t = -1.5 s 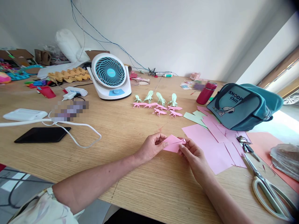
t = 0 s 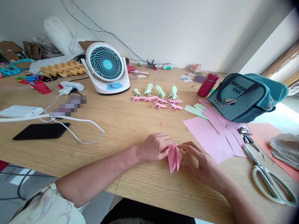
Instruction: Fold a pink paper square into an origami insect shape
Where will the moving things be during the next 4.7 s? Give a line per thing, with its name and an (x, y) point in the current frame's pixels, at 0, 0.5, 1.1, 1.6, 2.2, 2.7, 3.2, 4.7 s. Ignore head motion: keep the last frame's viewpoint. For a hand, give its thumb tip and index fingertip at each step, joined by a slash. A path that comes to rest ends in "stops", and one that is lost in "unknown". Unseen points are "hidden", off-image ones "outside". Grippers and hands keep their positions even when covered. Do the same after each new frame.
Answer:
folded pink origami paper: (174, 157) (175, 164) (177, 164) (176, 164) (177, 163) stops
left hand: (171, 148)/(174, 149) (176, 156)/(175, 154) (173, 163)/(178, 162) (171, 171)/(174, 170) (170, 169)/(178, 168) (169, 164)/(180, 157) (169, 161)/(178, 159) (172, 179)/(181, 181)
right hand: (183, 161)/(177, 149) (181, 169)/(177, 153) (185, 163)/(178, 159) (185, 161)/(180, 164) (184, 155)/(184, 146) (184, 155)/(180, 156) (185, 156)/(181, 157) (181, 154)/(180, 157)

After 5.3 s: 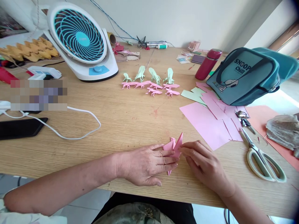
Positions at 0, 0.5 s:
right hand: (188, 155)/(177, 150) (185, 162)/(172, 151)

